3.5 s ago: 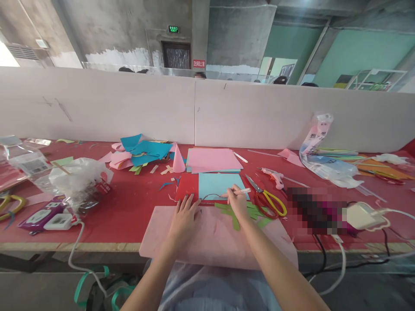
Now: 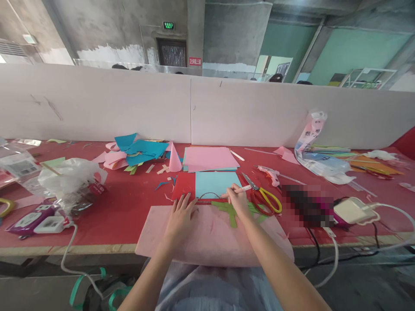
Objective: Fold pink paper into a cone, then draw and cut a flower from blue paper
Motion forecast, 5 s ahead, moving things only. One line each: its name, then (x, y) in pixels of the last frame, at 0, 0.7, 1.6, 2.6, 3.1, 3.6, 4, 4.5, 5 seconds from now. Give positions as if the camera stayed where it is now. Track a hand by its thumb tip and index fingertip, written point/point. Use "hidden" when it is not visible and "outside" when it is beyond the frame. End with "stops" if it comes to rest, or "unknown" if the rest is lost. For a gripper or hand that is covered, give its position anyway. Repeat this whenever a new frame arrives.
light blue paper sheet: (219, 185) (219, 185) (217, 186) (205, 181) (206, 191) stops
pink and white marker pen: (236, 192) (237, 191) (247, 192) (236, 194) (228, 182) (243, 183) (238, 190) stops
left hand: (195, 210)/(196, 199) (195, 209)/(197, 199) (196, 200)/(201, 195) (206, 198)/(209, 195) (214, 207)/(217, 203) (210, 199)/(209, 195) (210, 197)/(216, 188) (212, 195)/(216, 187) (215, 196)/(218, 188)
right hand: (228, 189)/(232, 195) (228, 188)/(232, 195) (242, 181)/(239, 181) (231, 185)/(231, 182) (221, 181)/(222, 177) (235, 175)/(228, 177) (229, 183)/(231, 191) (232, 182)/(231, 189) (229, 183)/(232, 193)

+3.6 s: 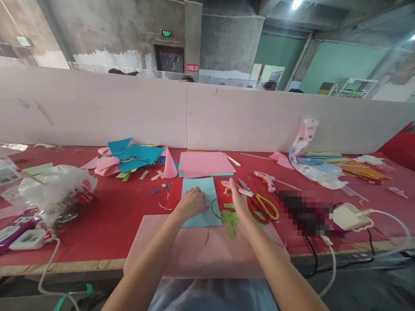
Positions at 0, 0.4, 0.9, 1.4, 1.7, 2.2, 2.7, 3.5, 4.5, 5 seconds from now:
pink and white marker pen: (239, 190) (234, 198) (235, 198) (233, 197) (232, 197) (232, 198) (233, 197) (232, 197) (249, 197) (247, 196)
left hand: (206, 207)/(205, 202) (206, 205)/(212, 196) stops
right hand: (231, 182)/(224, 184) (224, 191)/(227, 199) (228, 190)/(228, 197) (225, 191)/(229, 200) (224, 192)/(227, 201) (224, 192)/(227, 200) (225, 191)/(227, 199) (225, 191)/(227, 199) (241, 186)/(240, 191) (240, 186)/(239, 191)

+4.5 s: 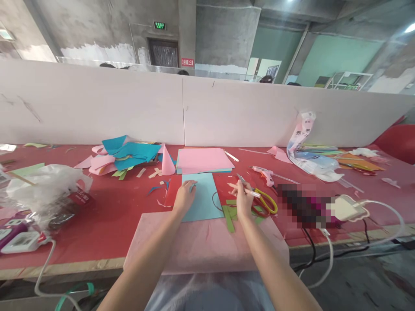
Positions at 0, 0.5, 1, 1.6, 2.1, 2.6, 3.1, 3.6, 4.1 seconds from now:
light blue paper sheet: (201, 196) (201, 196) (201, 196) (201, 196) (201, 196) (201, 196) (202, 196) (222, 167) (212, 167)
pink and white marker pen: (248, 191) (246, 191) (244, 190) (237, 190) (234, 190) (225, 191) (226, 187) (240, 186) (238, 189)
left hand: (194, 186)/(199, 182) (195, 188)/(200, 185) (198, 190)/(203, 187) (200, 194)/(202, 189) (200, 194)/(202, 188) (201, 195)/(202, 187) (201, 195)/(201, 183) (193, 180)/(187, 170) (202, 187)/(203, 190)
right hand: (240, 181)/(239, 186) (239, 181)/(238, 185) (237, 181)/(235, 188) (229, 183)/(228, 187) (226, 183)/(227, 190) (219, 185)/(221, 188) (217, 185)/(221, 184) (231, 178)/(237, 180) (229, 179)/(235, 180)

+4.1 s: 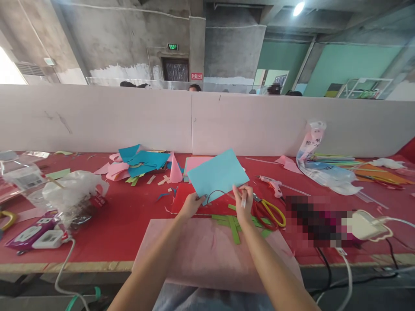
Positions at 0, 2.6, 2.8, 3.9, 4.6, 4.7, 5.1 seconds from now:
light blue paper sheet: (218, 176) (210, 171) (216, 174) (220, 189) (216, 188) (213, 187) (211, 189)
pink and white marker pen: (244, 199) hidden (250, 197) hidden (238, 200) (235, 198) (232, 200)
left hand: (209, 196)/(209, 198) (193, 186)/(190, 194) (195, 187)/(191, 195) (200, 197)/(198, 201) (200, 200)/(200, 204) (201, 199)/(201, 205) (204, 198)/(205, 201)

